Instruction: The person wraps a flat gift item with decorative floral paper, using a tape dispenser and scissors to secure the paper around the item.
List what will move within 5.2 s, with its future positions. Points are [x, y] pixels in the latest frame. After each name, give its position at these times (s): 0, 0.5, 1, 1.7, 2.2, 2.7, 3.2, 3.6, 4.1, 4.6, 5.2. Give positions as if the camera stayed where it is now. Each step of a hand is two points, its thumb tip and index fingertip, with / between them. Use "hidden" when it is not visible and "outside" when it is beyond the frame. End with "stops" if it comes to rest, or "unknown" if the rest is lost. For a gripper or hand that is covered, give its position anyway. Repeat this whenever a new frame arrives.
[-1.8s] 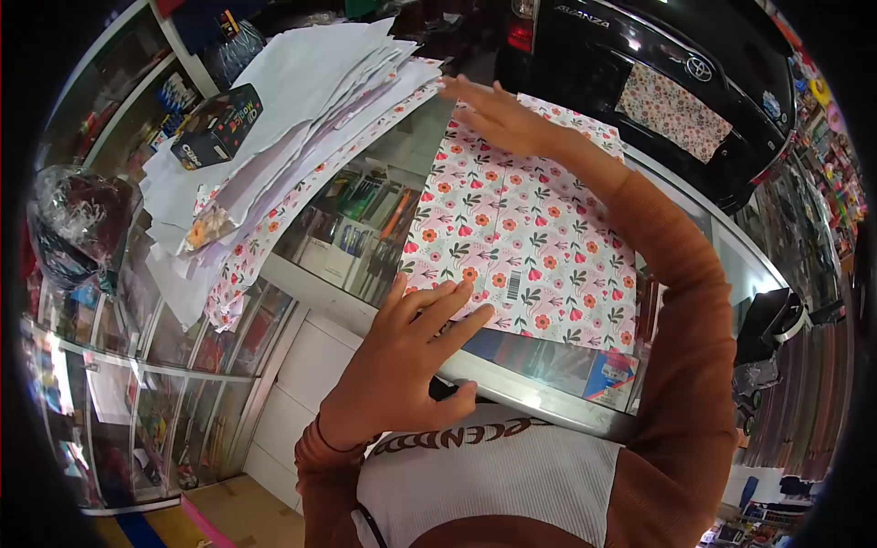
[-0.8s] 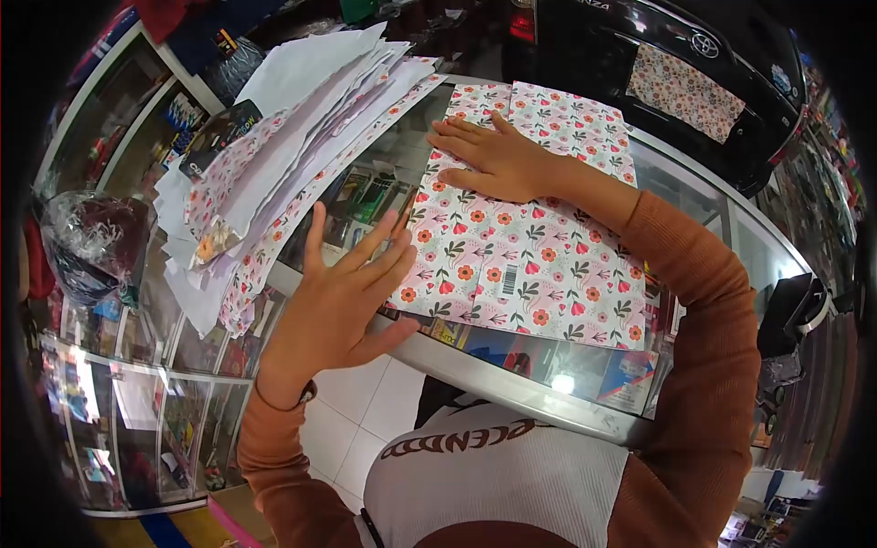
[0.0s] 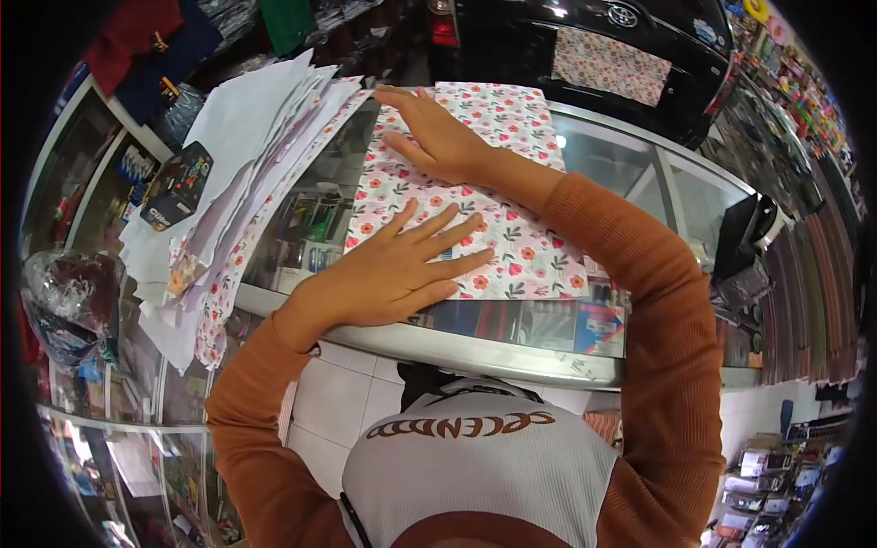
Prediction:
floral wrapping paper sheet: [466, 192] [468, 193] [471, 192] [467, 195] [467, 194] [468, 194] [469, 197] [466, 197] [480, 201] [488, 203] [461, 189]
left hand: [453, 291]/[489, 256] [456, 291]/[486, 259] [445, 265]/[469, 203] [441, 243]/[443, 175] [438, 232]/[442, 172] [446, 250]/[457, 202] [454, 273]/[464, 210] [455, 274]/[463, 211] [448, 286]/[460, 222] stops
right hand: [386, 141]/[377, 96] [505, 238]/[501, 189] [503, 238]/[498, 185] [494, 247]/[477, 202] [482, 270]/[467, 212] [480, 290]/[468, 210] [504, 206]/[518, 153] [507, 124]/[531, 99] [556, 154]/[557, 115] [775, 254]/[765, 272] [779, 249]/[770, 243]

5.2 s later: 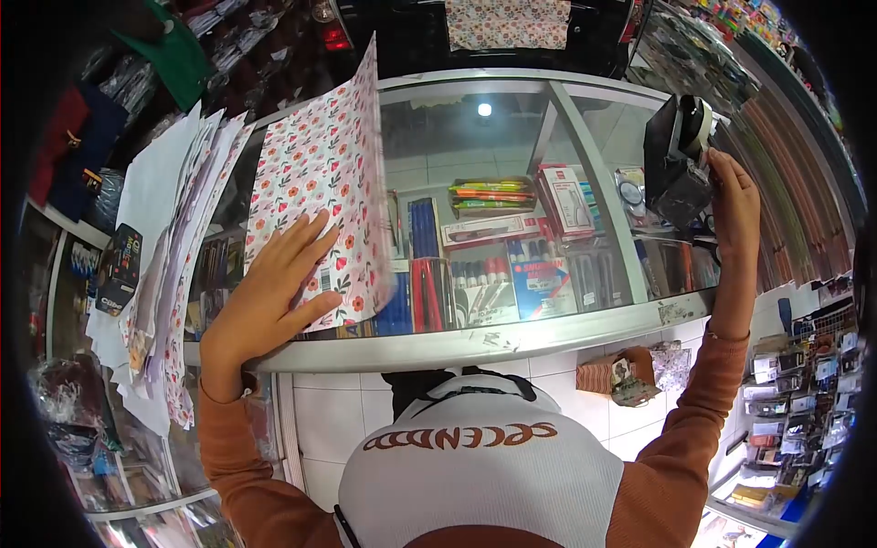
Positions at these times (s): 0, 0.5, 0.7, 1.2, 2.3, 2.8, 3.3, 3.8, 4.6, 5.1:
floral wrapping paper sheet: [322, 199] [352, 197] [353, 198] [329, 192] [314, 194] [362, 196] [342, 189] [351, 190] [327, 194] [324, 193]
strip of clear tape: [704, 153] [721, 117] [715, 116] [721, 127] [726, 156] [699, 178] [702, 189] [707, 196] [695, 212] [691, 220]
right hand: [717, 149]/[705, 145] [735, 104]/[722, 92] [731, 98]/[714, 93] [745, 104]/[724, 102] [749, 163]/[735, 171] [715, 195]/[702, 201] [714, 211]/[696, 215] [723, 209]/[708, 213] [701, 192]/[686, 224] [699, 199]/[688, 232]

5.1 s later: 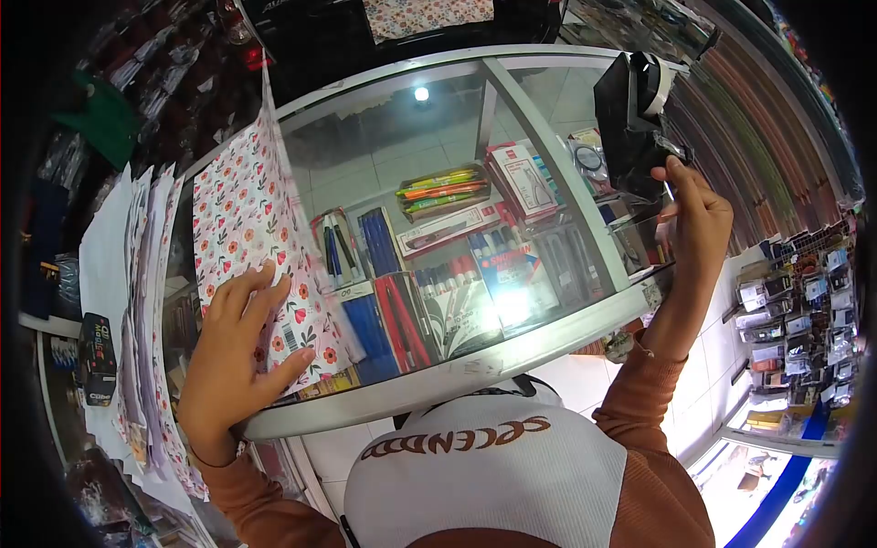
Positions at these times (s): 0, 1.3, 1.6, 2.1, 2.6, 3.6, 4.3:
floral wrapping paper sheet: [260, 247] [271, 257] [266, 248] [260, 255] [257, 253] [252, 260] [248, 269]
strip of clear tape: [665, 189] [283, 327] [198, 332] [233, 325] [235, 321] [254, 340] [243, 323]
left hand: [303, 359]/[283, 284] [294, 369]/[280, 290] [297, 371]/[291, 304] [298, 374]/[272, 269] [298, 370]/[265, 264] [297, 390]/[253, 282] [300, 392]/[248, 277]
right hand: [671, 165]/[663, 202] [368, 396]/[309, 374] [232, 350]/[210, 348] [261, 350]/[239, 339] [263, 342]/[241, 344] [280, 370]/[262, 361] [269, 354]/[251, 347]

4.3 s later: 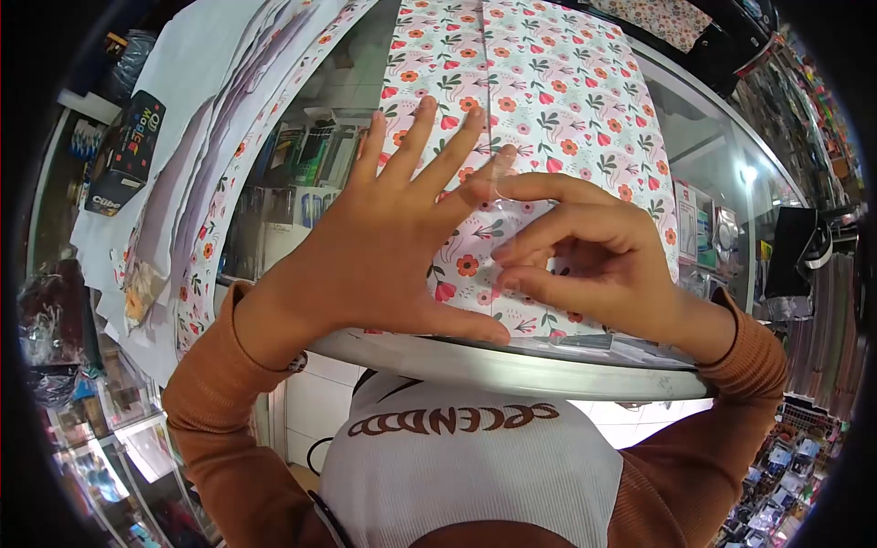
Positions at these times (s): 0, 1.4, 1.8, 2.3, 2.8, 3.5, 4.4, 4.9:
strip of clear tape: [500, 219] [498, 208] [491, 221] [482, 239] [476, 266] [484, 244] [499, 210] [489, 201]
left hand: [485, 332]/[509, 159] [472, 336]/[507, 186] [476, 325]/[492, 179] [474, 328]/[508, 175] [472, 320]/[510, 172] [481, 313]/[512, 174] [479, 294]/[488, 190] [472, 297]/[486, 199]
right hand: [518, 281]/[504, 261] [514, 280]/[504, 253] [511, 295]/[501, 266] [501, 305]/[496, 277] [506, 320]/[501, 293] [517, 318]/[503, 270] [523, 247]/[516, 200] [509, 204]/[488, 188]

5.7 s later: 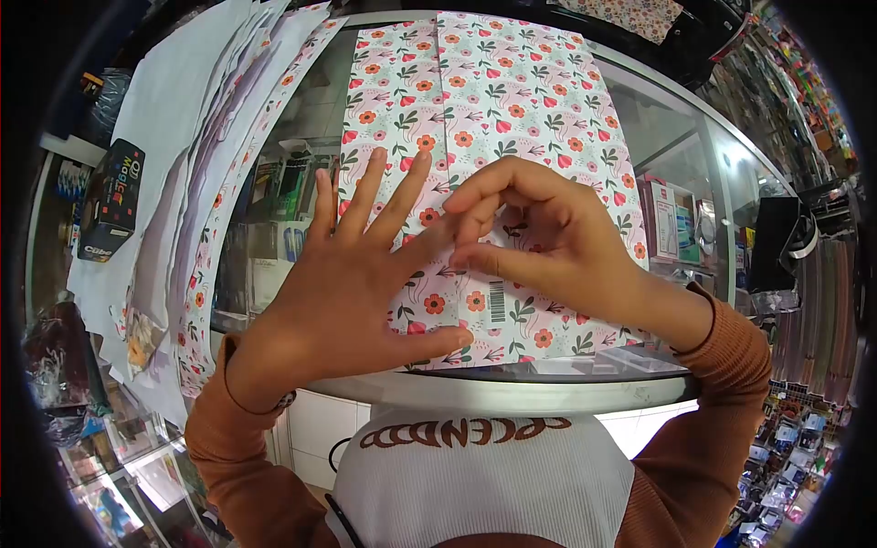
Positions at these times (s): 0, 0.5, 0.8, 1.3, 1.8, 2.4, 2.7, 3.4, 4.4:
floral wrapping paper sheet: [480, 178] [479, 175] [481, 178] hidden hidden [482, 178] hidden hidden [499, 186]
strip of clear tape: [449, 236] [456, 213] [460, 201] [461, 197] [456, 195] [456, 194] [453, 193] [452, 170] [451, 176]
left hand: [448, 336]/[447, 223] [458, 338]/[463, 207] [455, 338]/[463, 203] unknown
right hand: [460, 266]/[450, 219] [471, 238]/[468, 185] [470, 246]/[463, 167] [476, 243]/[462, 158] [469, 240]/[456, 159] [466, 239]/[456, 160] [466, 235]/[458, 165] [439, 218]/[459, 145] [443, 242]/[444, 143]

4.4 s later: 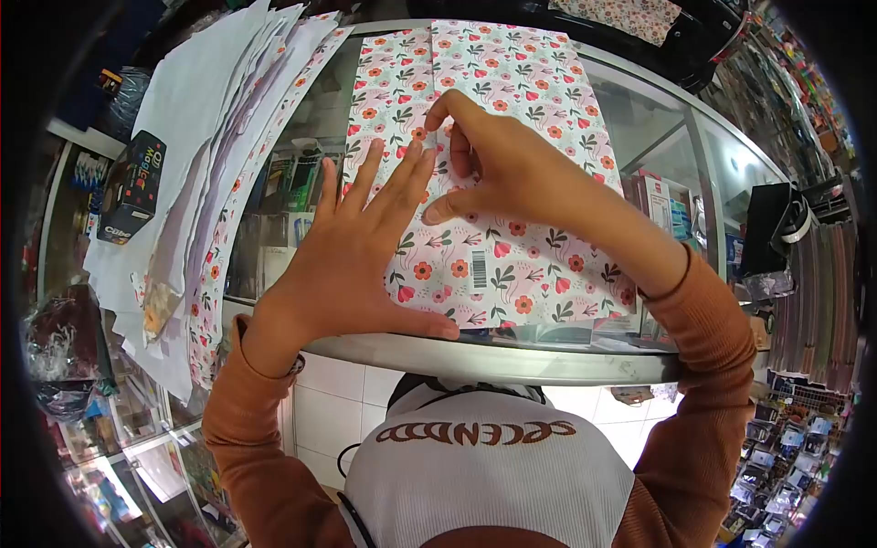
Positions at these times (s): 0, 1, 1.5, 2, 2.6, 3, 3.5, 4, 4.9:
floral wrapping paper sheet: [478, 167] [481, 167] [480, 168] [483, 169] [477, 168] [500, 181] [436, 164] [519, 183] [523, 176]
strip of clear tape: hidden hidden hidden hidden hidden hidden hidden [790, 256] [806, 246]
left hand: [448, 335]/[423, 159] [451, 332]/[422, 157] [451, 334]/[420, 157] [452, 333]/[420, 154] [448, 332]/[421, 156] [436, 338]/[440, 182] [428, 316]/[435, 191] [488, 270]/[472, 175] [493, 268]/[478, 165]
right hand: [431, 218]/[432, 133] [446, 244]/[426, 133] [436, 189]/[436, 120] [434, 222]/[424, 143] [443, 295]/[432, 146] [615, 252]/[619, 185] [806, 265]/[784, 270] [799, 257]/[784, 251] [814, 252]/[806, 243]

